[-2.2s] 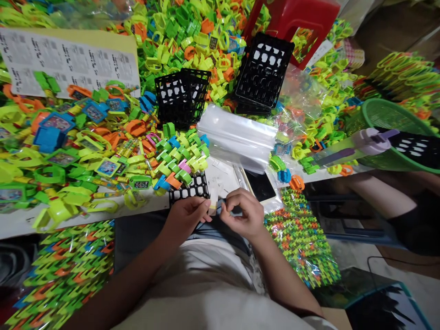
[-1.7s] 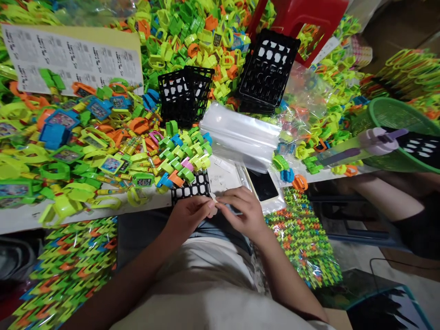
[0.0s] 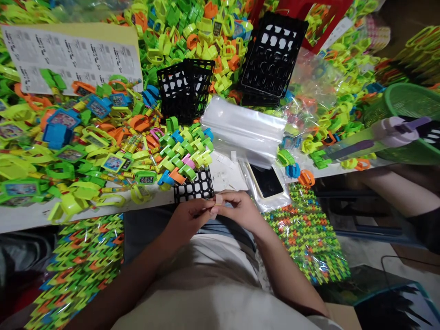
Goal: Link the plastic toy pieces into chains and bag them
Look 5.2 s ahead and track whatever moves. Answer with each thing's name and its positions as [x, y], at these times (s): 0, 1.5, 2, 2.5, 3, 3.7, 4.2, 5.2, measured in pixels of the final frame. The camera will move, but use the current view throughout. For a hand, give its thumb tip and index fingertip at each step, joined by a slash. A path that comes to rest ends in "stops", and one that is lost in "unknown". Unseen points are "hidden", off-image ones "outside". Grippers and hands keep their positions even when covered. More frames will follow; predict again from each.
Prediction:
left hand: [217, 210]/[222, 209] [216, 208]/[215, 209] [211, 217]/[218, 214] [210, 221]/[211, 206] [218, 218]/[217, 207] [210, 208]/[210, 217] [208, 206]/[205, 219] [206, 211]/[207, 209]
right hand: [211, 210]/[212, 208] [210, 210]/[220, 210] [207, 215]/[217, 211] [208, 208]/[219, 208] [204, 207]/[214, 198] [208, 199]/[216, 191] [206, 200]/[213, 197] [203, 207]/[211, 201]

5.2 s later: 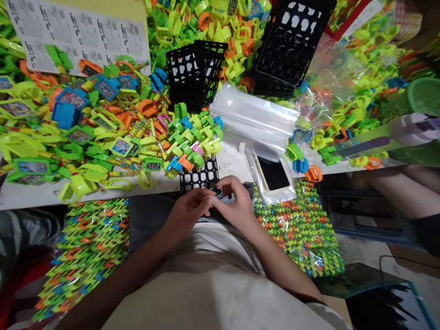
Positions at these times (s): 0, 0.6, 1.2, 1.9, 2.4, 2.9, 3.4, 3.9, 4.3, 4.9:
left hand: [213, 198]/[213, 197] [180, 199]/[191, 203] unknown
right hand: [210, 195]/[218, 189] [206, 197]/[208, 192] [202, 197]/[204, 194] [195, 199]/[203, 196] [199, 203]/[211, 195] [201, 206]/[204, 198] [202, 207]/[211, 198] [200, 210]/[207, 203] [198, 217]/[204, 203] [198, 212]/[200, 202]

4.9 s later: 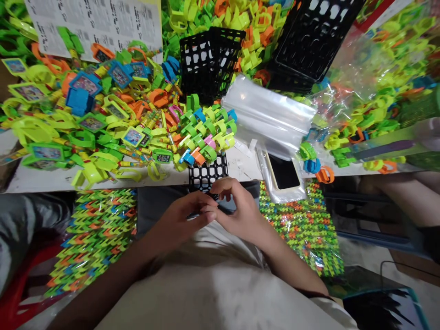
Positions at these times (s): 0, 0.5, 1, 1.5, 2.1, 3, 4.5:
yellow toy watch piece: [154, 172] [154, 172] [154, 172] [154, 172] [150, 180] [229, 165] [203, 157]
left hand: [214, 213]/[213, 207] [231, 216]/[231, 219] [218, 222]/[227, 212] [184, 192]/[191, 187] [155, 188]/[150, 193] [212, 165]/[217, 152] [144, 142]/[143, 142]
right hand: [210, 205]/[214, 196] [218, 203]/[220, 197] [245, 170]/[238, 184] [235, 166]/[235, 163] [193, 192]/[193, 184] [217, 167]/[212, 166] [220, 183]/[216, 183]

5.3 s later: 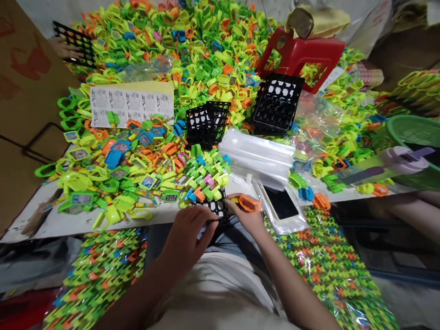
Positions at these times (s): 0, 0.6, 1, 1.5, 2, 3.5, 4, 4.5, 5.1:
orange toy watch piece: [249, 204] [232, 197] [224, 195] [226, 191] stops
left hand: [213, 221]/[217, 220] [223, 202]/[225, 180] [228, 195]/[224, 178] [233, 192]/[227, 175] [227, 191]/[223, 172] [201, 175]/[198, 158] [180, 177]/[178, 164] [191, 203]/[187, 187] [186, 209]/[181, 193]
right hand: [227, 201]/[227, 200] [227, 202]/[221, 202] [226, 205]/[221, 206] [224, 199]/[221, 203] [223, 188]/[219, 184] [236, 169]/[233, 156] [244, 173]/[238, 161] [267, 198]/[286, 187] [269, 186]/[280, 181]

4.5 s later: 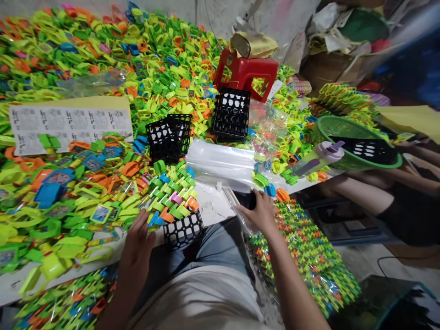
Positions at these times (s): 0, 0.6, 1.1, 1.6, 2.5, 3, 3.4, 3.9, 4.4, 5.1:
yellow toy watch piece: hidden hidden hidden hidden hidden hidden hidden hidden [127, 240] [180, 240]
left hand: [154, 231]/[149, 213] [145, 242]/[139, 224] [151, 243]/[148, 227] [153, 245]/[152, 229] [150, 245]/[149, 230] [149, 245]/[148, 231] [144, 246]/[144, 232] [141, 246]/[137, 232] [127, 251]/[127, 248] [128, 253]/[133, 244]
right hand: [237, 204]/[253, 190] [237, 192]/[247, 186] [251, 165]/[246, 163] [243, 171]/[242, 175] [243, 173]/[242, 176] [242, 179]/[244, 181] [236, 200]/[250, 190] [236, 201]/[252, 189] [180, 256]/[181, 263] [168, 245]/[167, 240]

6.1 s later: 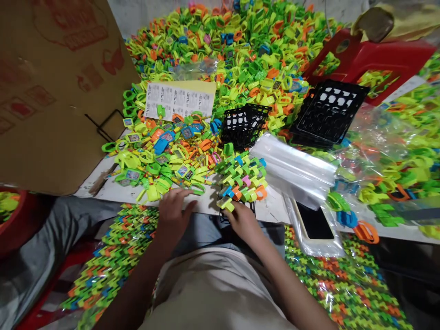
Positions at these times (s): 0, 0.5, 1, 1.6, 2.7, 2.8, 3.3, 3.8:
yellow toy watch piece: hidden [212, 238] [251, 211] [235, 202] [234, 197] stops
yellow toy watch piece: hidden hidden hidden [159, 188] [159, 188] [153, 191] [191, 203] [262, 205]
left hand: [196, 202]/[193, 194] [207, 240]/[210, 237] [224, 206]/[225, 197] [237, 209]/[232, 181] [192, 194]/[191, 185] [183, 195]/[185, 188] [192, 239]/[199, 240] [226, 216]/[228, 203]
right hand: [226, 210]/[223, 206] [213, 244]/[209, 238] [236, 211]/[232, 208] [229, 211]/[224, 209] [234, 209]/[231, 207] [240, 212]/[236, 208] [206, 232]/[196, 237] [246, 211]/[245, 210]

